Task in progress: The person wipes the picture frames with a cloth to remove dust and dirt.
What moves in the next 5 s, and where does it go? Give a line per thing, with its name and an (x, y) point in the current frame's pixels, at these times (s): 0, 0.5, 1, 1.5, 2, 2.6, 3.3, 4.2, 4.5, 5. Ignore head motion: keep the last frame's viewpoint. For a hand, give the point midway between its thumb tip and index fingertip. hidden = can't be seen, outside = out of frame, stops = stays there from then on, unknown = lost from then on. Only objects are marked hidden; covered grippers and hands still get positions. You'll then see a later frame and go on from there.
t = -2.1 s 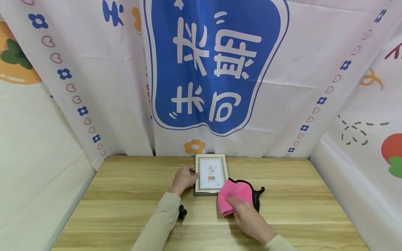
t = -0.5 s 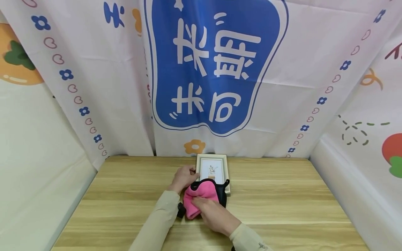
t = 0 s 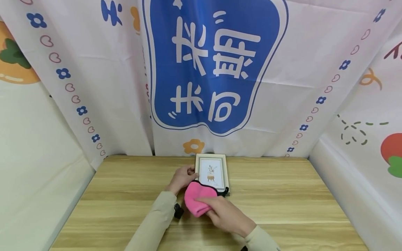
pink cloth with black trim: (201, 197) (212, 207) (215, 214) (214, 218) (213, 219) (214, 218) (210, 217) (168, 155) (183, 153) (192, 158)
left hand: (192, 172) (191, 172) (192, 172) (191, 173) (191, 174) (194, 201) (196, 205) (161, 161) (176, 162) (188, 164)
right hand: (193, 204) (214, 189) (223, 202) (222, 209) (224, 206) (223, 174) stops

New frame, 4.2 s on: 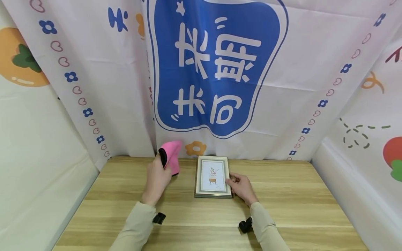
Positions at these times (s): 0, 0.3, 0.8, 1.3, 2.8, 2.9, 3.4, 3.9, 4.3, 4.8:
pink cloth with black trim: (170, 156) (185, 155) (194, 160) (194, 167) (188, 195) (185, 197) (176, 172) (190, 167) (191, 170) (190, 185)
left hand: (163, 162) (178, 164) (190, 165) (188, 171) (184, 192) (181, 192) (171, 171) (185, 166) (186, 169) (185, 185)

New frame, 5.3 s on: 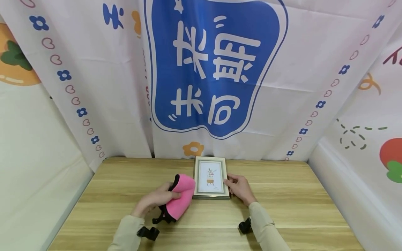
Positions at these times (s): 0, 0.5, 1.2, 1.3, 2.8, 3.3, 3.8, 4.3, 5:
pink cloth with black trim: (180, 197) (180, 153) (196, 163) (196, 163) (194, 190) (193, 194) (188, 164) (197, 157) (197, 162)
left hand: (176, 191) (174, 161) (192, 173) (192, 174) (185, 199) (185, 206) (177, 174) (190, 162) (196, 172)

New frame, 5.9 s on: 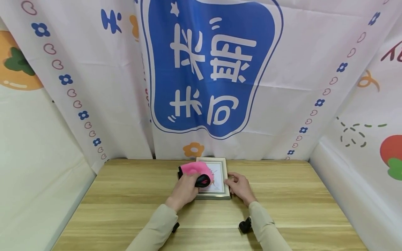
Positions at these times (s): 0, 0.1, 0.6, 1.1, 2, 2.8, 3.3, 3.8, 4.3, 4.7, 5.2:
pink cloth with black trim: (198, 172) (198, 173) (196, 180) (195, 185) (186, 170) (195, 158) (203, 160) (205, 160) (214, 161) (217, 163) (219, 169)
left hand: (192, 184) (192, 185) (191, 191) (192, 196) (177, 171) (198, 164) (206, 168) (208, 168) (213, 168) stops

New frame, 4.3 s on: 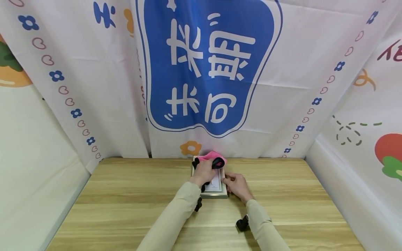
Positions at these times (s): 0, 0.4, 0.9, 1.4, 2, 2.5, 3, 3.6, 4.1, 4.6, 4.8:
pink cloth with black trim: (211, 160) (215, 162) (216, 168) (211, 163) (191, 152) (196, 161) (198, 167) (202, 166) (208, 166) (215, 167) (215, 171)
left hand: (210, 167) (212, 168) (211, 168) (203, 163) (182, 155) (188, 166) (197, 175) (202, 175) (207, 174) (211, 174) (211, 171)

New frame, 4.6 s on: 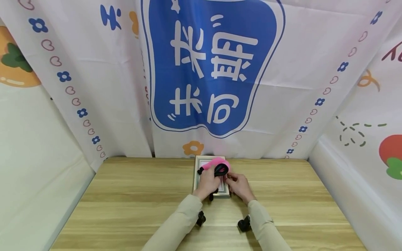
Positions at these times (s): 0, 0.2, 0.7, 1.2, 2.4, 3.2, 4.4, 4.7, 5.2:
pink cloth with black trim: (217, 167) (218, 170) (212, 162) (196, 155) (209, 172) (219, 176) (196, 150) (201, 155) (201, 160)
left hand: (213, 174) (213, 171) (201, 162) (187, 161) (207, 182) (212, 180) (187, 154) (194, 160) (199, 167)

